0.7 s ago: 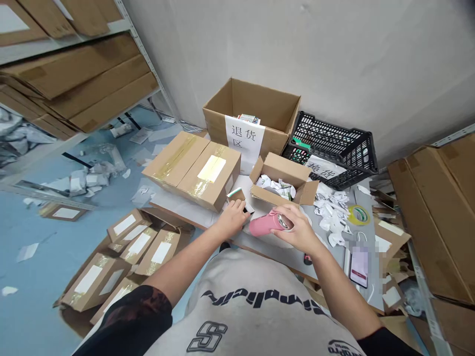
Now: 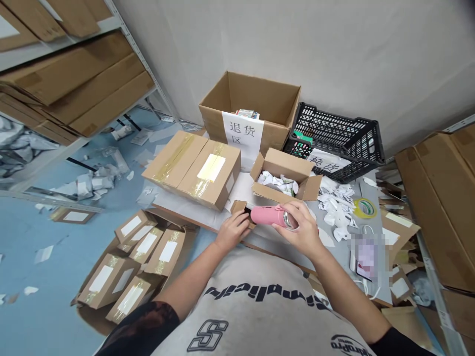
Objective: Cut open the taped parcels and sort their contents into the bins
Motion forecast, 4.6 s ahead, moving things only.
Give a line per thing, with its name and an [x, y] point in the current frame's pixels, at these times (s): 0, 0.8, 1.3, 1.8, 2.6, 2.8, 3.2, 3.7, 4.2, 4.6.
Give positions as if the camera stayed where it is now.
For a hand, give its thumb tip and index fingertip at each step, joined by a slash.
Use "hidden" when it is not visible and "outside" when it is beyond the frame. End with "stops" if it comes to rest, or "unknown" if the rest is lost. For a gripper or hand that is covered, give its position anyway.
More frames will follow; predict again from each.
pink bottle: [272, 217] [273, 225] [271, 226] [273, 225] [259, 212] [255, 211] [247, 213] [243, 213] [247, 213] hidden
left hand: [250, 229]/[251, 225] [249, 228]/[254, 214] [252, 228]/[254, 215] [248, 227]/[257, 206] [249, 224]/[252, 196] [250, 223]/[249, 196] [250, 223]/[245, 196] [249, 223]/[246, 200] [245, 230]/[247, 199] [243, 218]/[251, 205]
right hand: [278, 224]/[280, 206] [279, 234]/[279, 218] [277, 236]/[277, 220] [279, 236]/[279, 219] [267, 220]/[266, 203] [261, 220]/[258, 204] [248, 221]/[241, 205] [244, 221]/[240, 203] [255, 228]/[248, 202] [251, 215]/[249, 199]

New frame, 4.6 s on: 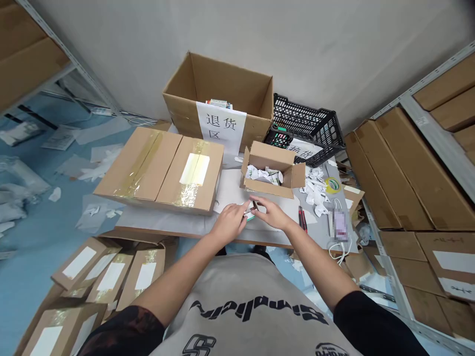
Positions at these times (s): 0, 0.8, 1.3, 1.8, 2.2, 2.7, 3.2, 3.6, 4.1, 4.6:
green product box: [250, 212] [255, 216] [257, 217] [252, 215] [255, 217] [253, 219] [252, 220] [251, 217] [248, 214] [282, 208]
left hand: [246, 217]/[252, 203] [251, 219]/[259, 205] [258, 223]/[260, 206] [254, 218]/[259, 207] [255, 218]/[260, 208] [253, 215]/[258, 209] [253, 225]/[260, 209] [247, 224]/[258, 215] [238, 221]/[235, 209] [264, 222]/[267, 208]
right hand: [254, 213]/[248, 198] [251, 220]/[253, 204] [259, 225]/[256, 210] [259, 223]/[252, 213] [261, 223]/[255, 212] [259, 223]/[255, 215] [256, 230]/[258, 211] [251, 231]/[258, 209] [261, 226]/[263, 210] [303, 211]/[302, 199]

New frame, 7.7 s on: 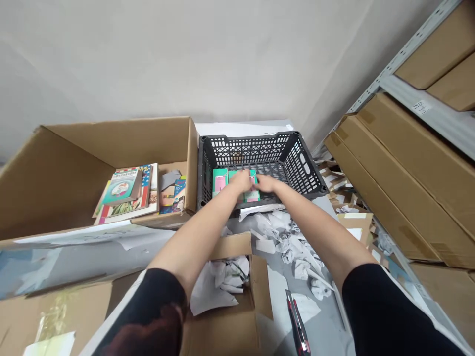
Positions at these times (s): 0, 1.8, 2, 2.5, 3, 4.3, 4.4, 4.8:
open small carton with paper filling: [223, 297] [404, 211] [345, 185] stops
taped parcel with white labels: [63, 321] [63, 321] [63, 321] [103, 322] [127, 323] [226, 285] [227, 283] [228, 291]
left hand: [253, 180]/[252, 171] [305, 324]/[289, 272] outside/[114, 355] outside outside outside/[155, 350] unknown
right hand: [252, 184]/[251, 178] [403, 318]/[389, 278] outside/[231, 332] outside outside [270, 328]/[271, 302] [266, 321]/[270, 296] [262, 327]/[269, 293]

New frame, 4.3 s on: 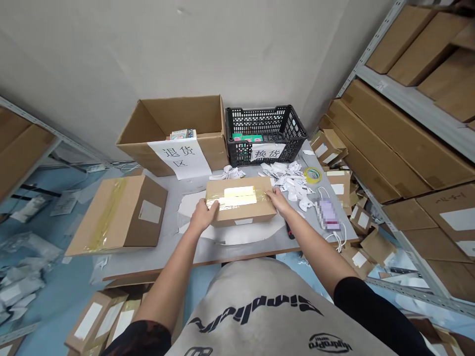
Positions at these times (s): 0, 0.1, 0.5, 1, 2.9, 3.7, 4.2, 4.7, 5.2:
taped parcel with white labels: [240, 200] [241, 197] [241, 199] [239, 198] [242, 212] [244, 204] [241, 205] stops
right hand: [266, 189]/[268, 188] [265, 186]/[267, 186] [262, 188]/[267, 183] [262, 189]/[267, 182] [271, 201]/[268, 199] [272, 199]/[272, 194] [283, 193]/[279, 199] [273, 212]/[273, 201] [283, 187]/[278, 196]

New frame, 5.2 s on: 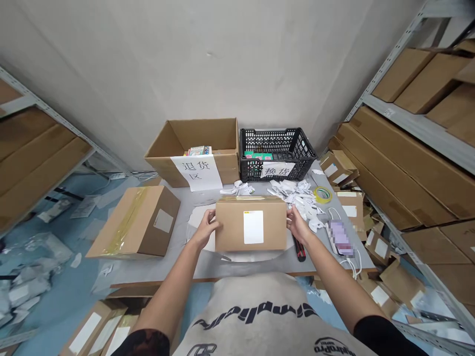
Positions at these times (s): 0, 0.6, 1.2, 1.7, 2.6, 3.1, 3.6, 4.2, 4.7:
taped parcel with white labels: [251, 224] [251, 227] [259, 224] [259, 214] [257, 209] [256, 209] [250, 222] [256, 217] [255, 216]
left hand: [221, 222]/[218, 213] [223, 225]/[221, 223] [244, 208]/[247, 190] unknown
right hand: [292, 205]/[287, 215] [279, 227]/[278, 221] [287, 241]/[283, 237] [285, 209]/[277, 216] [282, 204]/[271, 206] [284, 202]/[277, 205] [263, 222]/[263, 212] [285, 204]/[273, 208] [279, 222]/[275, 203]

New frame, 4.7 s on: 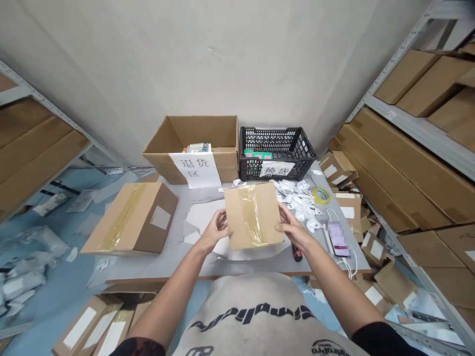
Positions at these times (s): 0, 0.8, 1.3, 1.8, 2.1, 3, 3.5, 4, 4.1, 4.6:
taped parcel with white labels: [253, 215] [250, 221] [247, 222] [250, 224] [248, 221] [254, 218] [257, 216] [261, 216] stops
red and black utility knife: [297, 251] [297, 251] [297, 251] [297, 251] [297, 251] [306, 228] [329, 216] [327, 204] stops
left hand: [233, 227]/[231, 210] [237, 236]/[234, 228] [251, 237]/[256, 228] [230, 221]/[223, 207] [237, 219]/[234, 207] [278, 241]/[280, 205] [275, 241]/[280, 206] [279, 240]/[279, 205] [280, 241]/[276, 205] [286, 234]/[278, 203]
right hand: [277, 222]/[274, 202] [265, 226]/[266, 221] [254, 229]/[262, 207] [262, 228]/[263, 204] [257, 225]/[261, 206] [294, 243]/[297, 240] [304, 231]/[298, 230] [300, 224]/[292, 215] stops

